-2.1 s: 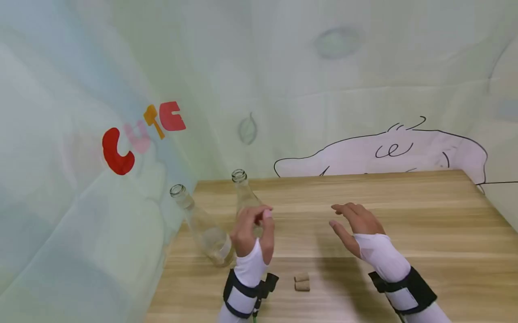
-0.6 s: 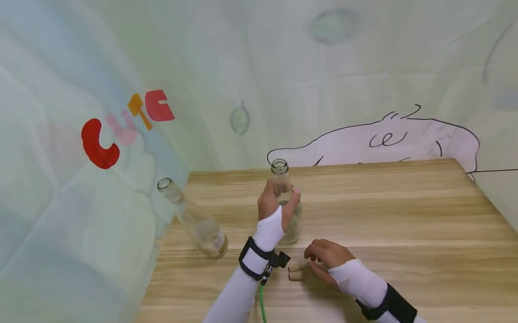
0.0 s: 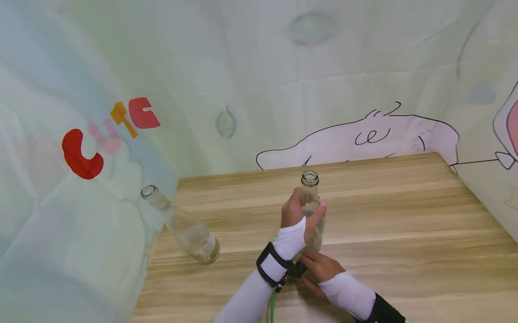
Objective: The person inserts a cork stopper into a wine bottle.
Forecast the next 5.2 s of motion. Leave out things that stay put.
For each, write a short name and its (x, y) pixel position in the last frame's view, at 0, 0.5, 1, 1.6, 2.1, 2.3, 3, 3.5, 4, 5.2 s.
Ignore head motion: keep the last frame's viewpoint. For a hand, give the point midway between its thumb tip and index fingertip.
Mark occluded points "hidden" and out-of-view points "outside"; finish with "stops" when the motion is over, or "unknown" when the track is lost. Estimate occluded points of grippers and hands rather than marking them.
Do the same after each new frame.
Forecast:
wide clear glass bottle: (311, 216) (309, 217) (301, 218) (301, 218) (301, 218) (301, 218) (301, 218) (301, 218) (303, 219) (308, 218)
tan cork stopper: (286, 278) (286, 278) (286, 278) (285, 276) (326, 220) (337, 180) (309, 172) (309, 175) stops
left hand: (309, 200) (299, 196) (241, 215) (236, 221) (249, 216) (258, 212) (271, 210) (273, 211) (302, 202) (308, 203)
right hand: (292, 268) (292, 270) (279, 272) (280, 272) (317, 222) (331, 184) (296, 174) (296, 176) (302, 145) (296, 178)

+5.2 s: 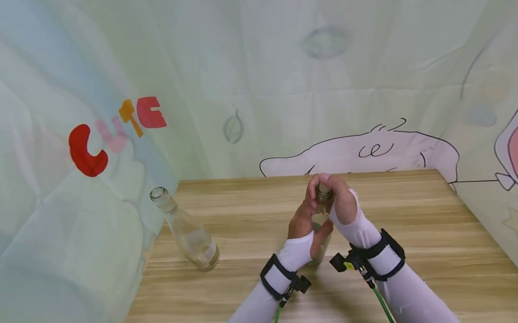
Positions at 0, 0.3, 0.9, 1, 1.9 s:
wide clear glass bottle: (320, 228) (320, 227) (321, 224) (321, 223) (332, 222)
tan cork stopper: (324, 188) (324, 187) (325, 184) (325, 185) (354, 175)
right hand: (307, 188) (308, 187) (307, 186) (302, 188) (318, 188)

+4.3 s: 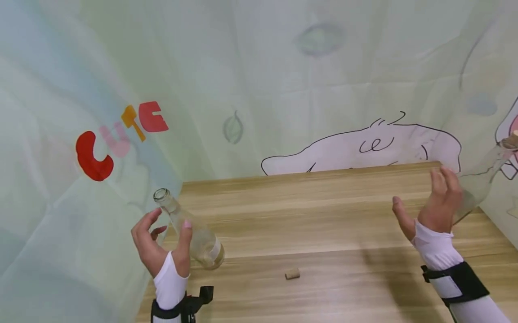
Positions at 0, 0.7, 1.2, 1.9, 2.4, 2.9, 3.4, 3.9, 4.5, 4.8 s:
slender clear glass bottle: (195, 234) (195, 233) (222, 214) (305, 215) (315, 219) stops
tan cork stopper: (292, 274) (292, 274) (292, 274) (292, 274) (292, 274) (292, 274) (292, 274) (288, 271) (305, 258) (327, 236)
left hand: (167, 215) (186, 210) (217, 193) (306, 196) (317, 200) (294, 193) (234, 202) (227, 206) (240, 205) (258, 201)
right hand: (403, 184) (365, 195) (361, 202) (367, 211) (366, 215) (336, 242) (285, 267) (283, 267) (295, 256) (319, 235)

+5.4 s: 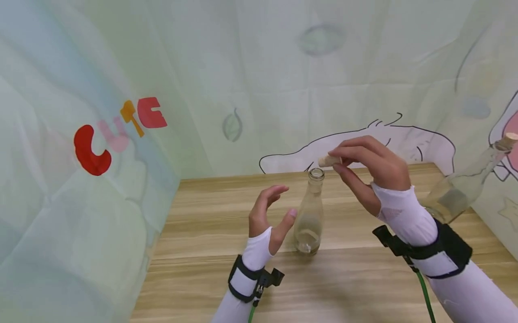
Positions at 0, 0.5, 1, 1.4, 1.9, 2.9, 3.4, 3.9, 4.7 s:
tan cork stopper: (329, 161) (320, 166) (316, 167) (317, 167) (319, 167) (318, 170) stops
left hand: (280, 197) (293, 195) (298, 195) (303, 195) (313, 198) stops
right hand: (322, 160) (310, 166) (305, 170) (306, 165) (316, 141) (302, 174) (302, 175) (302, 174) (299, 188)

